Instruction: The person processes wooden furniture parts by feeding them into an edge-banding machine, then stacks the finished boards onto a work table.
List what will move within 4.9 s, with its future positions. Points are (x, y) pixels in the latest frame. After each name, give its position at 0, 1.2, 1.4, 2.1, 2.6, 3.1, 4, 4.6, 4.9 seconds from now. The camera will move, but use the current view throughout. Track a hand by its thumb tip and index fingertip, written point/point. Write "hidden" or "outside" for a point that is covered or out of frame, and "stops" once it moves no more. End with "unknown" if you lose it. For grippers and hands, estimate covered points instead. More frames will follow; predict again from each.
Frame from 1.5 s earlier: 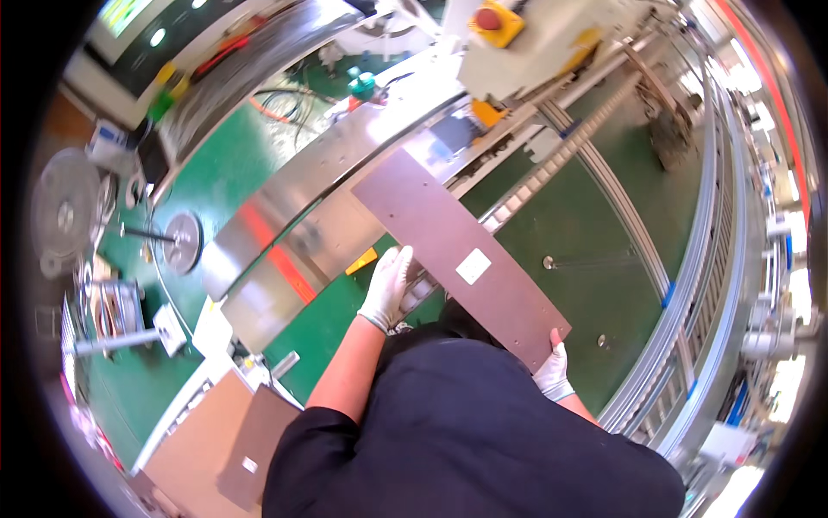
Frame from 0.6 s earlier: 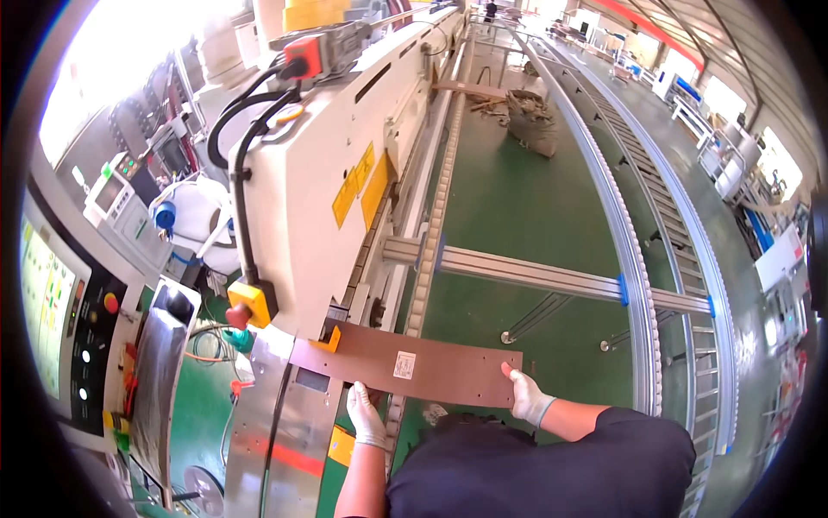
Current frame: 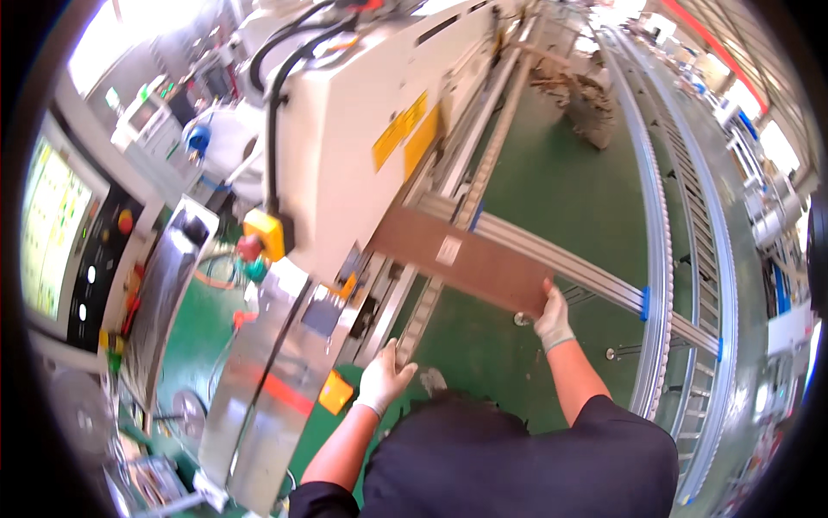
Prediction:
long brown labeled board: (459, 256) outside outside outside outside outside outside hidden hidden
long brown labeled board: hidden outside outside outside (313, 462) (385, 432) (436, 323) (477, 265) (477, 265)
left hand: (414, 368)/(392, 342) outside outside outside (326, 468)/(328, 454) (329, 395)/(338, 395) (370, 316)/(377, 315) (383, 360)/(387, 358) (327, 434)/(332, 435)
right hand: (548, 284)/(539, 279) (327, 439)/(325, 433) (315, 506)/(305, 495) (342, 468)/(340, 455) (531, 391)/(517, 384) (566, 441)/(550, 434) (593, 353)/(576, 350) (570, 302)/(554, 304) (359, 381)/(352, 373)

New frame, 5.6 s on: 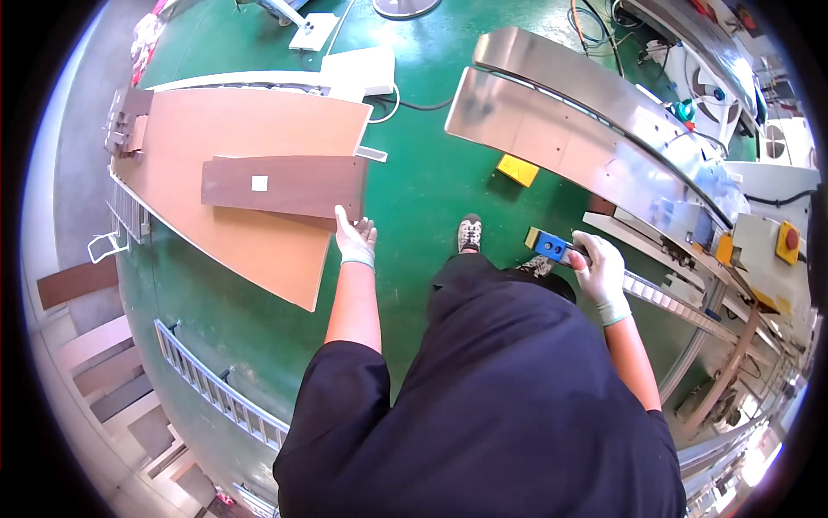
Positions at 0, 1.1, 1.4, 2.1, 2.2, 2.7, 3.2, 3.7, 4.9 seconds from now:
long brown labeled board: (282, 185) (360, 203) (507, 177) (675, 312) (685, 312) (714, 321) (709, 345) (775, 374) (775, 374)
long brown labeled board: (314, 221) (314, 221) (314, 221) (314, 221) (314, 221) (314, 221) (314, 221) (314, 221) (289, 196)
left hand: (334, 206)/(352, 218) (372, 213)/(397, 195) (347, 136)/(376, 123) (638, 245)/(629, 256) (636, 231)/(631, 241) (680, 257)/(670, 270) (702, 274)/(695, 277) (610, 215)/(597, 222) (389, 204)/(403, 201)
right hand: (567, 253)/(577, 237) (498, 221)/(497, 219) (648, 301)/(642, 274) (563, 419)/(556, 395) (571, 414)/(563, 391) (605, 414)/(598, 394) (642, 416)/(640, 403) (683, 359)/(677, 347) (528, 232)/(526, 216)

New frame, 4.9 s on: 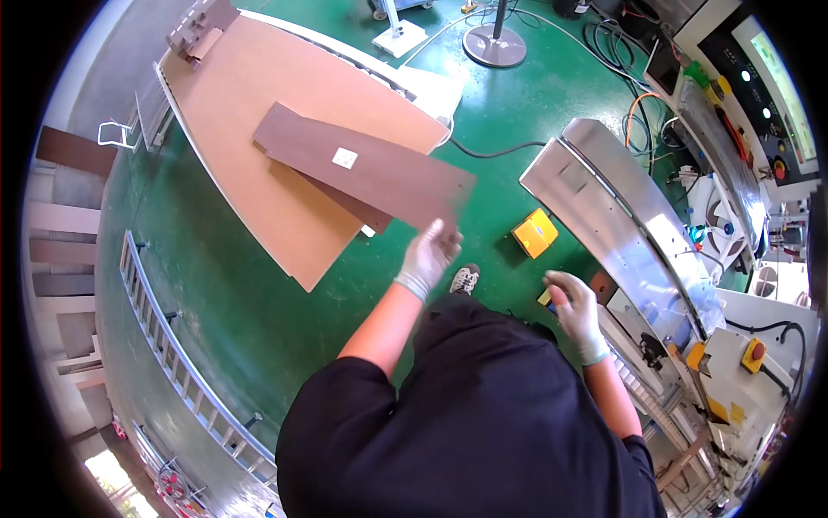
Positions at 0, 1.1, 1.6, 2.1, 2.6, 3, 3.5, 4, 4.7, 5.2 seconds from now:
long brown labeled board: (362, 168) (650, 340) (649, 389) (659, 394) (665, 430) (652, 439) (695, 442) stops
long brown labeled board: (347, 203) (347, 203) (347, 203) (347, 203) (347, 203) (347, 203) (347, 203) (347, 203) (363, 172) (365, 174)
left hand: (437, 219)/(449, 223) (621, 218)/(626, 227) (640, 321)/(630, 328) (652, 334)/(639, 341) (673, 362)/(662, 368) (632, 381)/(629, 368) (493, 212)/(485, 222) (335, 221)/(342, 232) (368, 222)/(379, 227) (371, 220)/(379, 225)
right hand: (553, 288)/(553, 275) (563, 454)/(563, 439) (523, 466)/(519, 453) (541, 476)/(532, 465) (571, 488)/(569, 476) (578, 487)/(579, 480) (609, 376)/(599, 371) (528, 329)/(525, 319) (546, 339)/(547, 332) (546, 335)/(551, 334)

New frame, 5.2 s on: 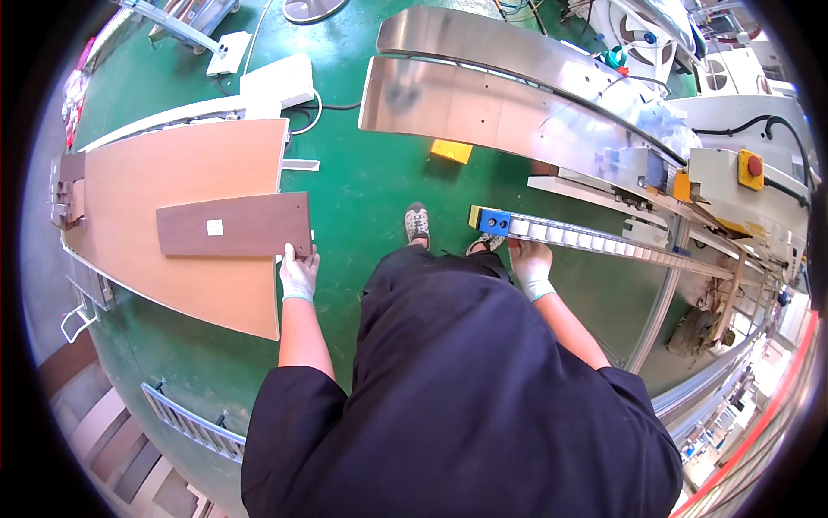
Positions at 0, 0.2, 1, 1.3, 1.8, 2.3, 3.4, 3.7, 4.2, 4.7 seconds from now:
long brown labeled board: (234, 225) (235, 227) (247, 239) (291, 246) (516, 172) (608, 248) (670, 276) (683, 276) (683, 276) hidden
left hand: (283, 243)/(296, 240) (284, 244)/(296, 240) (319, 253)/(340, 238) (286, 256)/(306, 231) (362, 106)/(380, 92) (595, 190)/(595, 199) (678, 220)/(669, 227) (645, 243)/(646, 225) (600, 248)/(608, 224) (482, 333)/(474, 317)
right hand: (509, 242)/(515, 239) (510, 238)/(518, 237) (382, 242)/(371, 224) (397, 233)/(386, 221) (593, 285)/(585, 262) (560, 371)/(545, 348) (641, 353)/(637, 340) (613, 349)/(616, 332) (566, 260)/(562, 259) (568, 255)/(567, 264)

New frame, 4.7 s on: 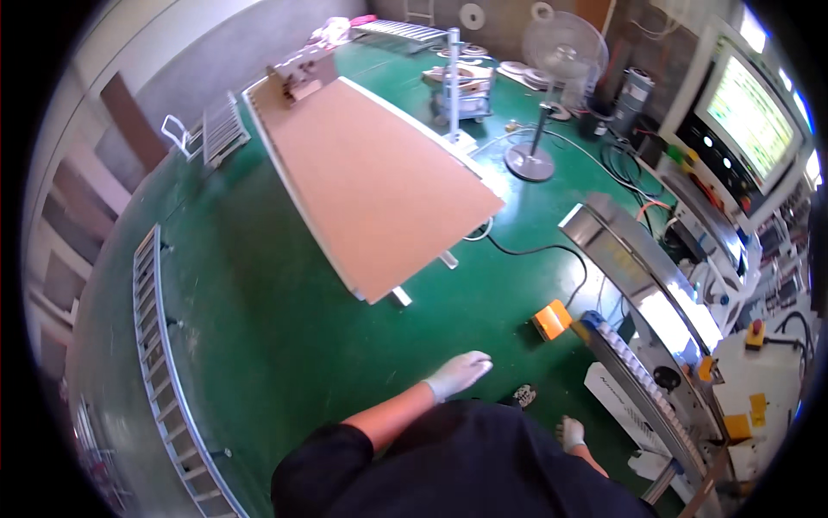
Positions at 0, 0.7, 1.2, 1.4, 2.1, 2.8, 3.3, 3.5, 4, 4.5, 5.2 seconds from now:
left hand: (489, 364)/(487, 359) (298, 372)/(298, 376) (288, 394)/(289, 398) (268, 356)/(270, 360) (199, 214)/(202, 220) (206, 140)/(207, 144) (218, 111)/(219, 114) (222, 105)/(221, 110) (259, 78)/(259, 80) (279, 60)/(284, 59) (296, 66)/(303, 66)
right hand: (566, 416)/(560, 423) (401, 283)/(404, 270) (314, 206)/(322, 196) (309, 196)/(320, 187) (298, 148)/(311, 148) (272, 105)/(285, 103) (283, 100)/(291, 98) (278, 97)/(284, 94) (266, 82)/(271, 84) (270, 80)/(271, 81) (266, 95)/(264, 98)

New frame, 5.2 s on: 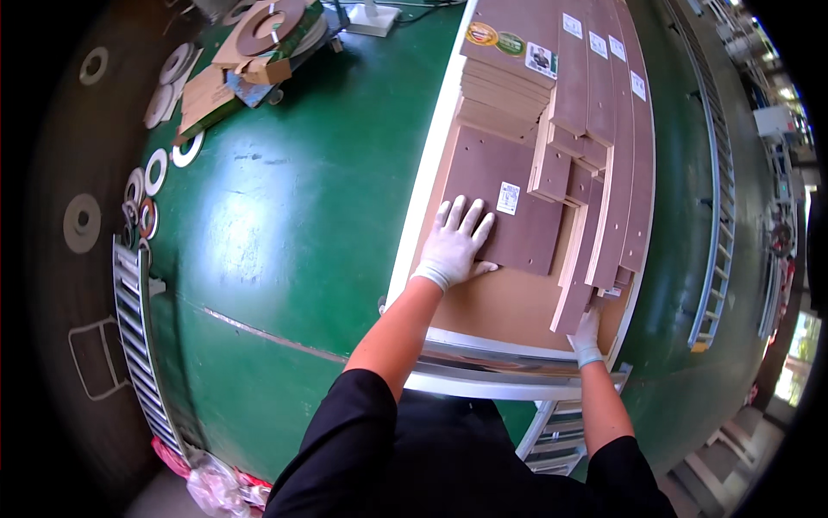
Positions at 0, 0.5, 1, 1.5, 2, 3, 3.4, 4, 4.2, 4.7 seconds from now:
stack of brown wooden parts: (554, 149) (556, 155) (550, 129) (561, 89) (552, 83) (530, 34) (516, 7) outside stops
left hand: (493, 264)/(490, 213) (495, 257)/(491, 207) (500, 244)/(495, 193) (506, 202)/(501, 154) (508, 166)/(507, 125) (504, 90)/(503, 58) (502, 56)/(497, 27) (500, 126)/(501, 103) (460, 222)/(460, 195) (432, 319)/(438, 296)
right hand: (566, 311)/(577, 301) (588, 296)/(582, 289) (567, 271)/(583, 254) (561, 234)/(590, 209) (561, 191)/(590, 176) (564, 106)/(589, 104) (559, 66)/(583, 68) (554, 154)/(568, 144) (516, 217)/(527, 205) (438, 391)/(451, 378)

